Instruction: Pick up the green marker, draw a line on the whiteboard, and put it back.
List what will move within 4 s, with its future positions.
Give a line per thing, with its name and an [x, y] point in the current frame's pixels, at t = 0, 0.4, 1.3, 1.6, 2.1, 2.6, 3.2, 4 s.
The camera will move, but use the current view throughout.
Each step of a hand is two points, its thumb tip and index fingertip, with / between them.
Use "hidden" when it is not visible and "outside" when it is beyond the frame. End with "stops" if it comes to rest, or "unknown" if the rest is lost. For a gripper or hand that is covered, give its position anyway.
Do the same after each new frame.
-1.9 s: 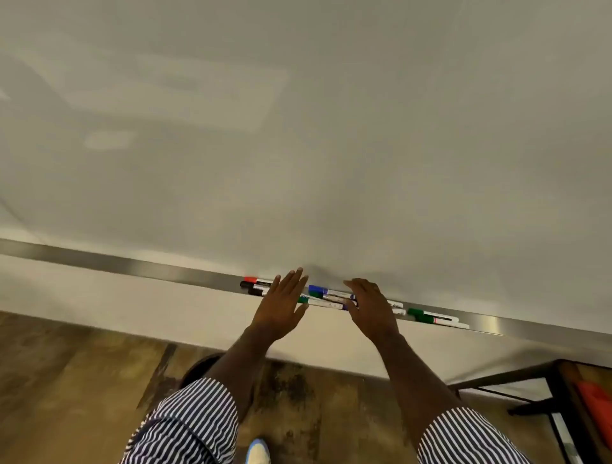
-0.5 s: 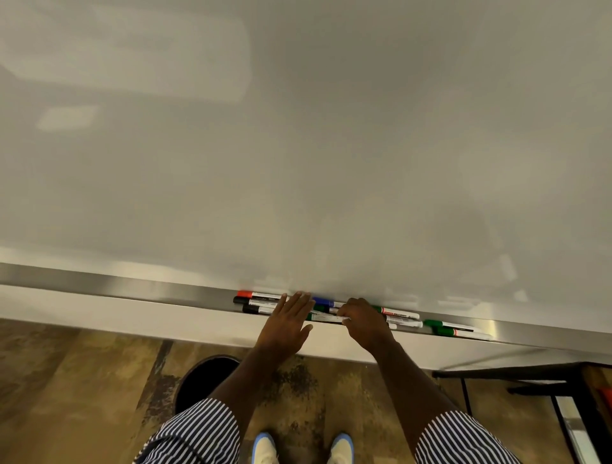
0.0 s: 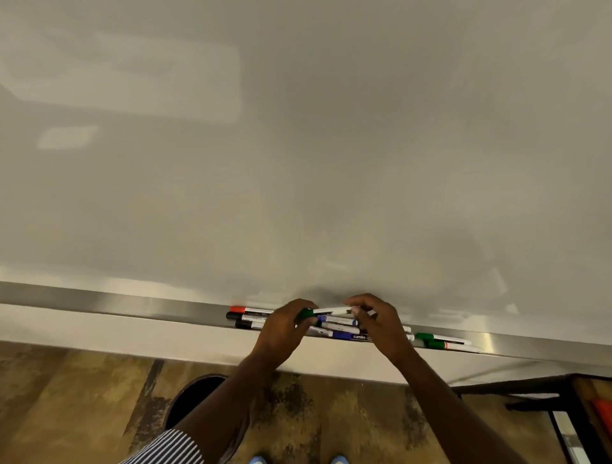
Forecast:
green whiteboard marker: [327, 311] [364, 267] outside outside hidden hidden hidden hidden
green marker cap: [305, 314] [330, 271] outside outside outside outside hidden hidden
left hand: [313, 316]/[316, 306] [351, 268]/[346, 273] outside outside outside outside unknown
right hand: [354, 307]/[346, 304] [409, 254]/[390, 251] outside outside outside outside unknown

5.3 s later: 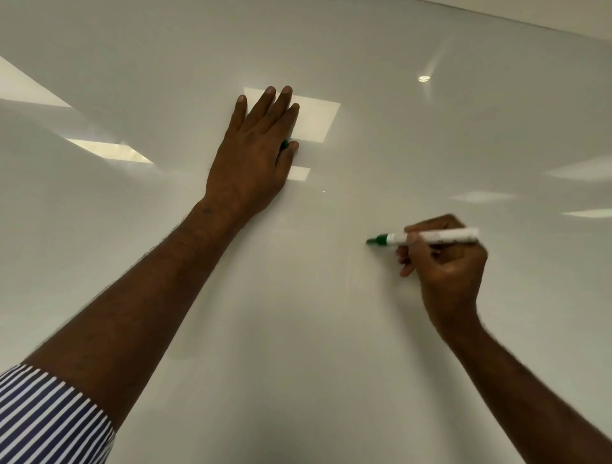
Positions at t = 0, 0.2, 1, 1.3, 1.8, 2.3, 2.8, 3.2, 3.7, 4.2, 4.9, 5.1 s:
green whiteboard marker: [424, 237] [394, 279] [460, 147] [465, 180] [410, 291] [493, 116] [456, 176] [447, 238] [435, 233] [466, 186] [456, 280] [457, 316]
green marker cap: [285, 145] [285, 145] [283, 147] [282, 148] [281, 150] [281, 152] [280, 154] [279, 155] [279, 157] [278, 159] [276, 164] [269, 179]
left hand: [290, 138]/[290, 101] [289, 138]/[289, 102] [289, 140]/[288, 104] [289, 141]/[289, 105] [289, 142]/[289, 105] [289, 145]/[287, 107] [290, 147]/[288, 108] [288, 148]/[287, 109] [288, 150]/[286, 111] [288, 152]/[286, 113] [289, 157]/[287, 118] [283, 170]/[282, 139]
right hand: [409, 233]/[408, 237] [379, 276]/[378, 281] [452, 136]/[448, 141] [458, 170]/[452, 175] [402, 276]/[395, 285] [485, 112]/[485, 112] [449, 170]/[446, 172] [441, 235]/[436, 233] [428, 229]/[428, 232] [462, 179]/[459, 180] [449, 275]/[446, 275] [449, 310]/[449, 305]

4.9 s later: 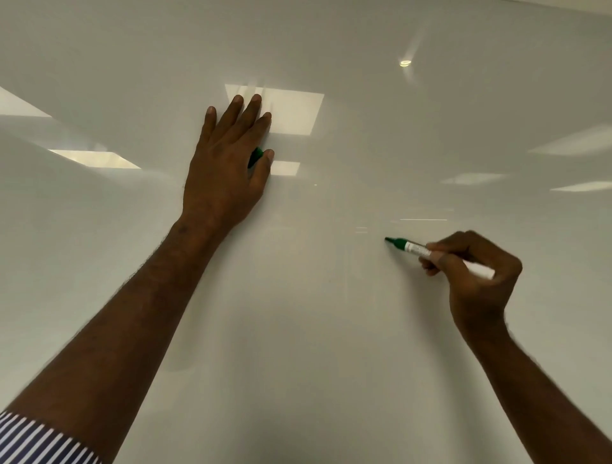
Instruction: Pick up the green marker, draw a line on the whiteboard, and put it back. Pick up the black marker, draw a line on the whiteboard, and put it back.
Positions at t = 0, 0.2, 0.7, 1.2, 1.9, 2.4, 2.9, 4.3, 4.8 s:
green whiteboard marker: [440, 257] [443, 291] [407, 341] outside outside outside outside hidden hidden
green marker cap: [255, 156] [249, 171] [213, 348] outside outside outside outside hidden hidden
left hand: [267, 148]/[263, 109] [262, 161]/[260, 130] [230, 330]/[249, 315] [231, 442]/[260, 392] outside/[287, 453] outside outside outside outside
right hand: [434, 253]/[430, 253] [436, 287]/[435, 282] [411, 368]/[420, 354] outside outside outside outside outside outside

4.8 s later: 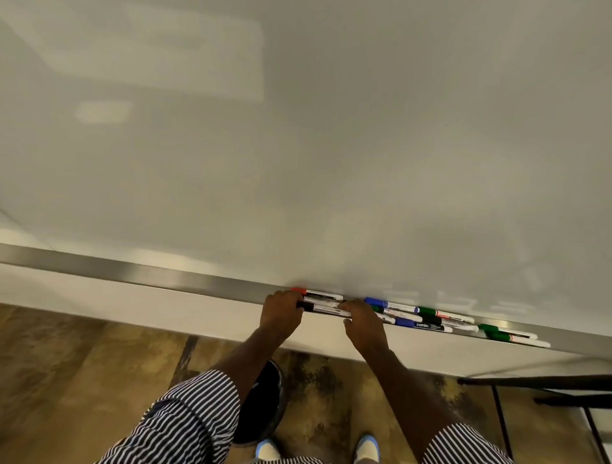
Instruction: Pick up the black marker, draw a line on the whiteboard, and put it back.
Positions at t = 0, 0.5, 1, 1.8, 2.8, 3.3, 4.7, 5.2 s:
black whiteboard marker: [320, 302] [319, 303] [338, 293] [514, 153] [597, 115] outside hidden hidden
black marker cap: hidden hidden [319, 289] [506, 135] outside outside hidden hidden
left hand: [301, 303]/[302, 299] [302, 311]/[303, 301] [312, 286]/[312, 290] [471, 111]/[479, 135] outside outside unknown
right hand: [346, 318]/[340, 303] [348, 317]/[339, 310] [360, 296]/[355, 293] [590, 138]/[543, 123] outside outside unknown

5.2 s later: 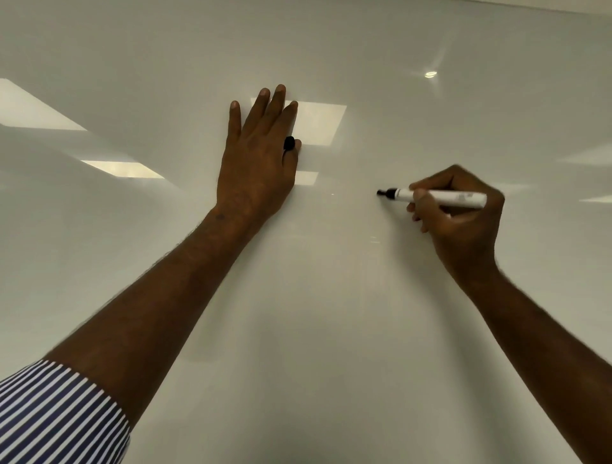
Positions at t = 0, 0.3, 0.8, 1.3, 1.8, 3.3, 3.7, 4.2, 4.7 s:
black whiteboard marker: [432, 197] [408, 308] [488, 79] [447, 135] [411, 237] [368, 293] [453, 91] [431, 138] [384, 284]
right hand: [417, 185]/[416, 193] [392, 299]/[386, 300] [468, 67]/[472, 75] [427, 125]/[428, 140] [391, 230]/[391, 239] [357, 290]/[353, 291] [438, 85]/[439, 88] [419, 131]/[416, 136] [374, 277]/[372, 282]

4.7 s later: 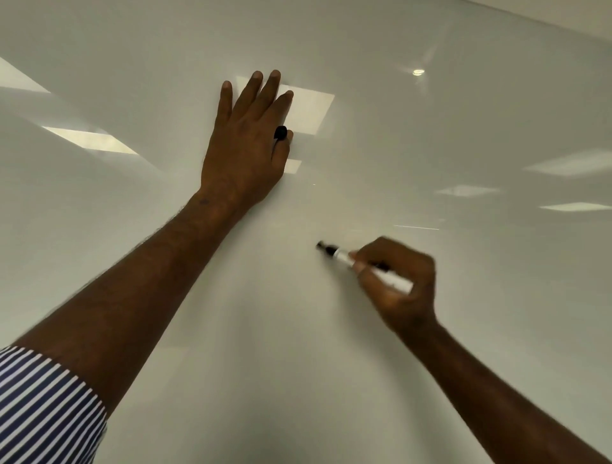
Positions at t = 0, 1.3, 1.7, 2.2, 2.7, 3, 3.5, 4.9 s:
black whiteboard marker: [365, 267] [397, 295] [388, 337] [341, 422] outside outside outside hidden
black marker cap: [280, 133] [274, 144] [267, 214] [230, 386] outside outside outside hidden
left hand: [283, 127]/[283, 89] [279, 137]/[282, 102] [272, 206]/[277, 173] [253, 364]/[252, 324] [215, 445]/[245, 393] [207, 458]/[246, 427] outside outside
right hand: [356, 260]/[354, 265] [391, 294]/[391, 288] [383, 343]/[394, 334] [336, 432]/[346, 416] outside outside outside outside

